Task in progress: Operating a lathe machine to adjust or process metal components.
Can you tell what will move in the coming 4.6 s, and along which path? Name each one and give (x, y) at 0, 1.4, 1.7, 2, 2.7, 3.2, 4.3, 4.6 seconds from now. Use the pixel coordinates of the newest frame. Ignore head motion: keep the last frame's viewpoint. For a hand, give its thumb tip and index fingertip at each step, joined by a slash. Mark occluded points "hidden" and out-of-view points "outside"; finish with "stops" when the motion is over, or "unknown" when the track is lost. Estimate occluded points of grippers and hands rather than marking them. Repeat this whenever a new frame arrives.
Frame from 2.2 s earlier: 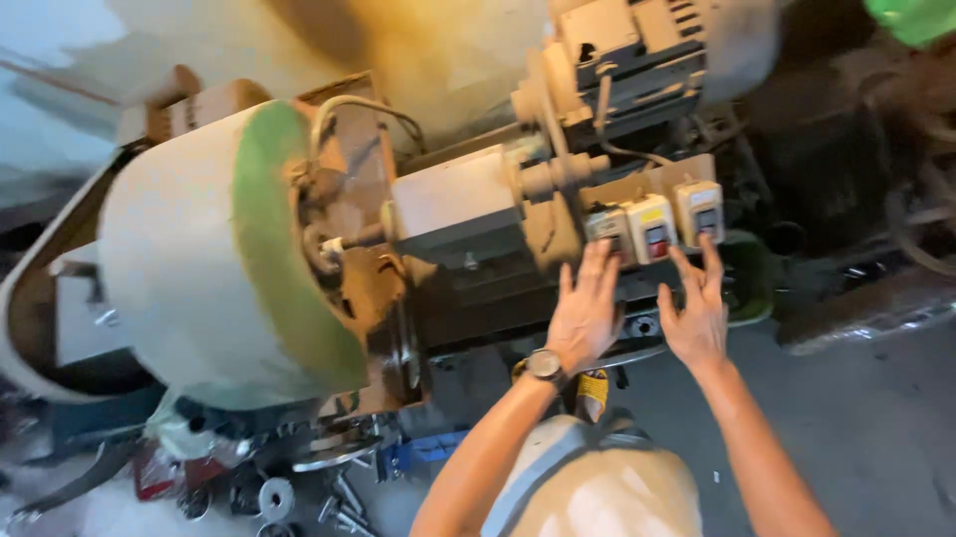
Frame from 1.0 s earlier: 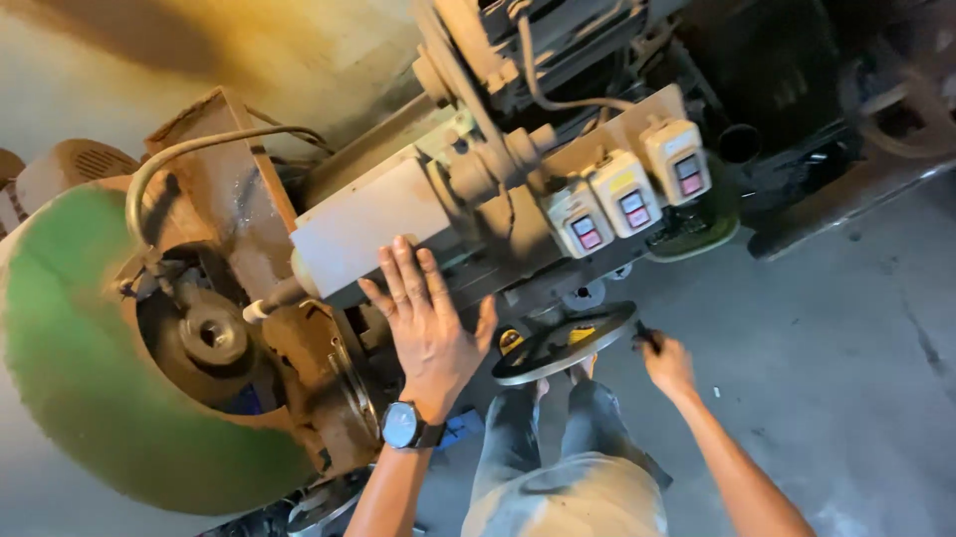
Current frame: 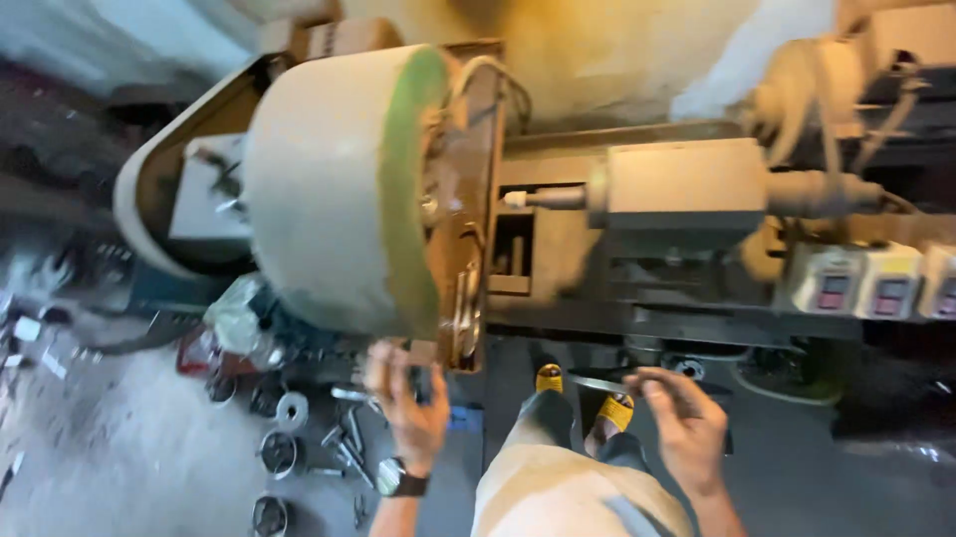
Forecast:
grey and green curved guard cover: (341, 191) outside (457, 68) stops
black spoked handwheel with crank: (642, 382) (642, 382) (642, 382) (642, 382) (642, 382) (650, 367) (681, 380) (681, 380)
small cylindrical metal gear: hidden hidden hidden (307, 230) (572, 356) (572, 345) (509, 281) (500, 226)
left hand: (441, 370)/(408, 349) outside (295, 128)/(258, 87) (302, 249)/(266, 230) (576, 378)/(589, 357) (569, 364)/(578, 343) (459, 251)/(438, 204) (391, 175)/(393, 163)
right hand: (650, 394)/(642, 375) (526, 351)/(522, 336) (475, 314)/(466, 307) (450, 336)/(442, 329) (685, 379)/(689, 371) (703, 408)/(732, 393) (504, 296)/(506, 279) (493, 241)/(499, 226)

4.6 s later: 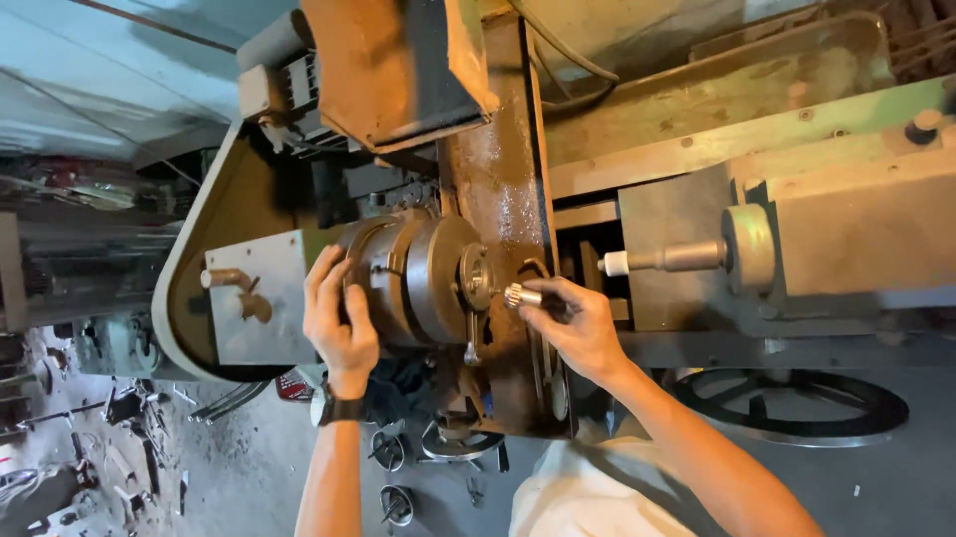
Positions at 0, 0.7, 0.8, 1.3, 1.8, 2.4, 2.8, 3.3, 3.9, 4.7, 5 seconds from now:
small cylindrical metal gear: (523, 297) (491, 267) (490, 267) (490, 269) (499, 270) (499, 270) (499, 270) (499, 270) (499, 270) hidden hidden
round steel chuck: (411, 279) (414, 269) (414, 269) (416, 272) (423, 266) (407, 273) (417, 289) (393, 302) (402, 316) (373, 280) (424, 227)
long hooked metal wrench: (555, 339) (555, 339) (555, 339) (555, 339) (555, 339) (555, 339) (555, 339) (548, 344) (573, 341) (483, 409) (487, 352)
left hand: (362, 281)/(360, 260) (362, 270)/(367, 256) (363, 268)/(368, 254) (366, 275)/(360, 257) (372, 280)/(348, 249) (358, 281)/(334, 254) (357, 285)/(341, 261) (342, 294)/(320, 271) (350, 306)/(324, 282) (453, 283)/(449, 256) (512, 230)/(510, 209)
right hand: (517, 316)/(521, 289) (492, 282)/(490, 263) (492, 281)/(490, 262) (495, 272)/(494, 263) (508, 180)/(463, 204) (465, 190)/(462, 201) (547, 328)/(542, 316) (556, 423)/(555, 391) (577, 399)/(593, 399) (527, 470)/(490, 452) (490, 377)/(481, 362)

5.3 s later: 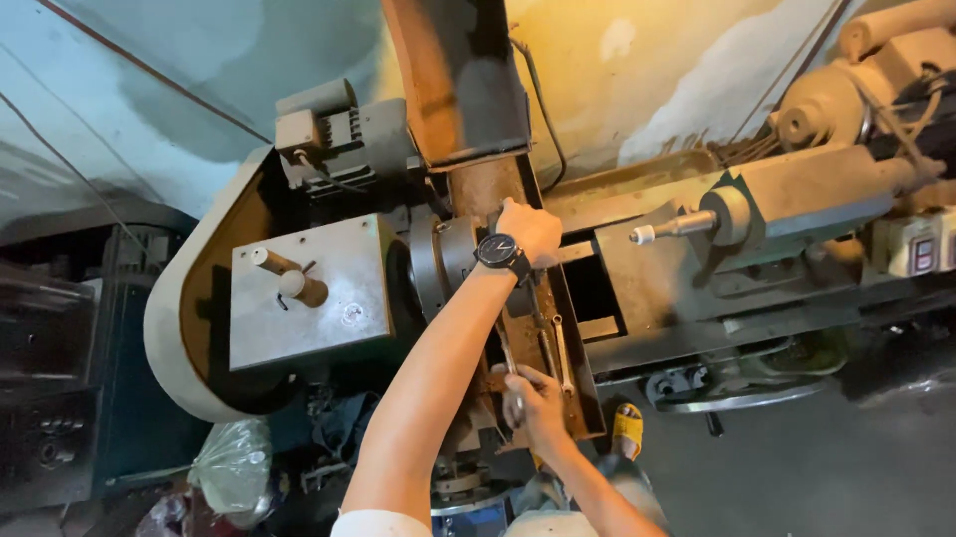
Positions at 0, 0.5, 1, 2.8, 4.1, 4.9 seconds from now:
grey and green curved guard cover: (456, 78) (456, 78) (456, 78) hidden (453, 229) (453, 229)
round steel chuck: (448, 257) (446, 269) (549, 228) stops
long hooked metal wrench: (509, 365) (536, 416) (579, 348) hidden hidden hidden
left hand: (543, 249)/(533, 249) (567, 241)/(551, 234) (498, 357)/(486, 329) unknown
right hand: (520, 376)/(511, 376) (572, 451)/(578, 461) (597, 420)/(602, 398) (664, 433)/(659, 432) (680, 423)/(677, 444) (679, 447)/(674, 454)

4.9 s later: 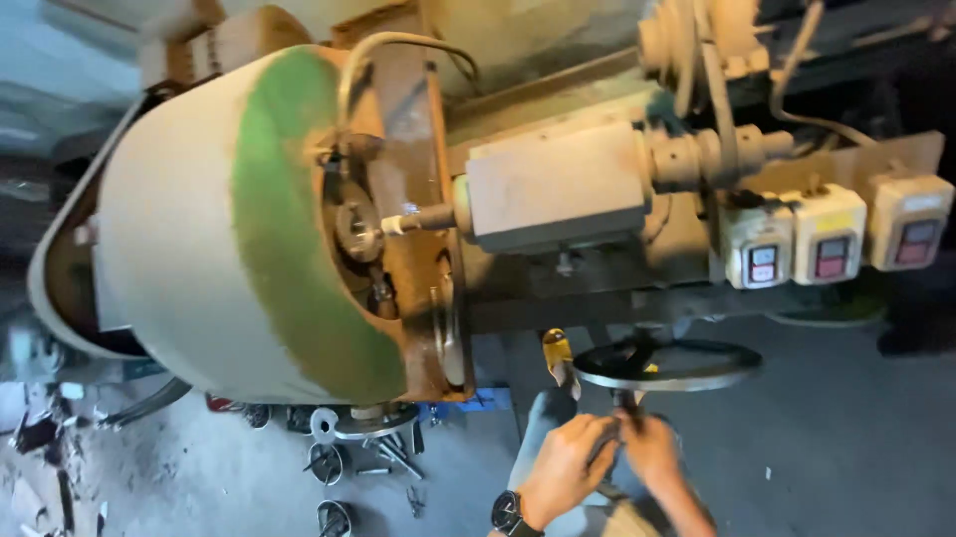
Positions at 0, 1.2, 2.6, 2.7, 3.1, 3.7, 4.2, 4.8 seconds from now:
black spoked handwheel with crank: (666, 364) (668, 379) (668, 379) (668, 379) (672, 375) (676, 367) (685, 387) (678, 370)
grinding spindle carriage with motor and switches: (556, 186) (556, 186) (556, 186) (556, 186) (503, 184) (491, 186) (503, 186) (505, 188)
left hand: (610, 447)/(613, 423) (712, 267)/(703, 220) (704, 268)/(711, 209) (704, 267)/(711, 208) (709, 264)/(712, 206) (699, 266)/(704, 208) (708, 263)/(711, 208) (707, 262)/(712, 206)
right hand: (624, 419)/(622, 423) (774, 258)/(857, 206) (784, 340)/(786, 345) (751, 360)/(754, 364) (726, 376)/(729, 373) (566, 380)/(570, 381) (704, 387)/(707, 401) (615, 398)/(619, 398)

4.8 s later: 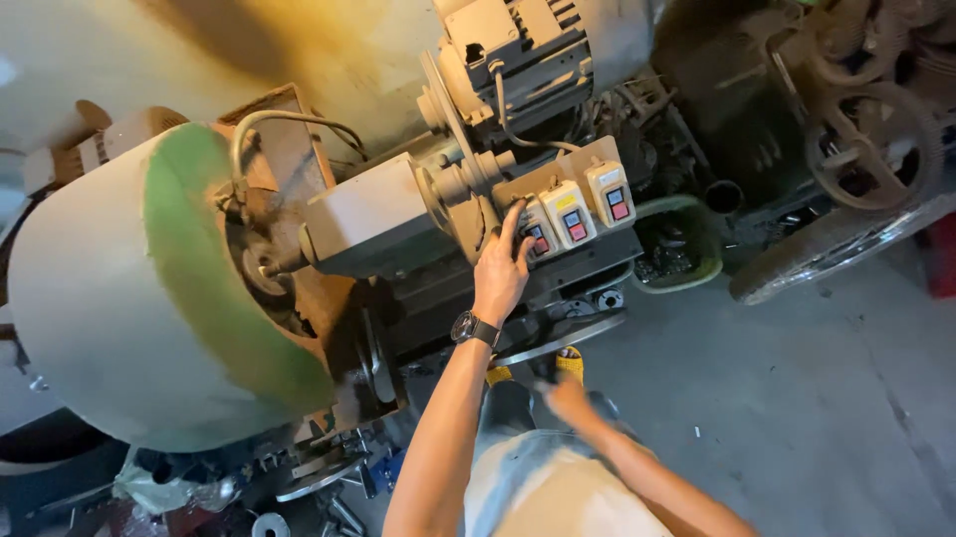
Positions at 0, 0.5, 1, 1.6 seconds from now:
right hand: (538, 388)/(543, 388) (523, 385)/(536, 385) (622, 342)/(624, 345) (495, 392)/(502, 396)

